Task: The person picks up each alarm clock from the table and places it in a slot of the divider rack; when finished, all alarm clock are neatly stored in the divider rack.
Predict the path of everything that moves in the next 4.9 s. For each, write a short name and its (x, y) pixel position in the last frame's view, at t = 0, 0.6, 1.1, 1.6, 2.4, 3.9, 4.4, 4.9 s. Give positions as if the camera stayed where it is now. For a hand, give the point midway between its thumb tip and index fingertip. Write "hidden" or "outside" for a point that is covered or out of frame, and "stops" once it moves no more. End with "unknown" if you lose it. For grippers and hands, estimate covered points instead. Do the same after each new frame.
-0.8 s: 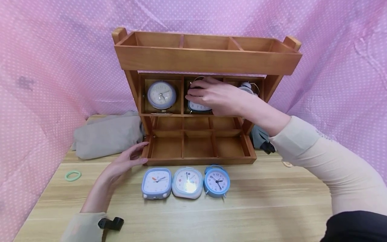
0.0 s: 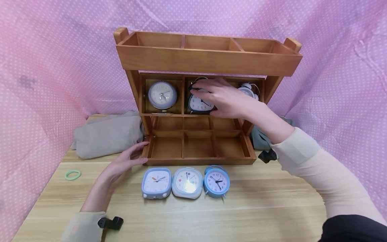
round bright blue alarm clock: (217, 182) (217, 182) (217, 182) (217, 182) (217, 182) (177, 142) (165, 141) (164, 142)
right hand: (201, 101) (217, 102) (217, 135) (211, 167) (212, 185) (172, 141) (159, 140) (157, 142)

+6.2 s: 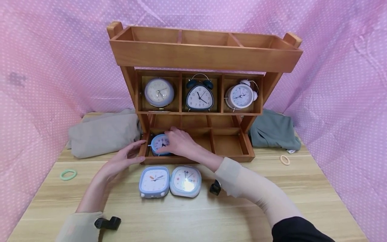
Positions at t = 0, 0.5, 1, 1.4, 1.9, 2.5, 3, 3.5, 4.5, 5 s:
white rounded alarm clock with pale blue rim: (186, 182) (186, 182) (186, 182) (186, 182) (186, 182) (186, 182) (195, 158) (197, 142) (197, 145) (197, 145)
right hand: (158, 145) (175, 146) (182, 172) (182, 185) (181, 188) (183, 186) (193, 160) (195, 143) (193, 147) (194, 147)

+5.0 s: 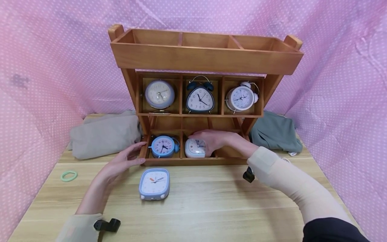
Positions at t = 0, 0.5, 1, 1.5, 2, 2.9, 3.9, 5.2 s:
square periwinkle alarm clock: (154, 184) (154, 184) (154, 184) (154, 184) (154, 183) (154, 186) (214, 149) (229, 144)
right hand: (195, 149) (194, 146) (187, 143) (158, 168) (151, 185) (151, 187) (214, 151) (230, 144)

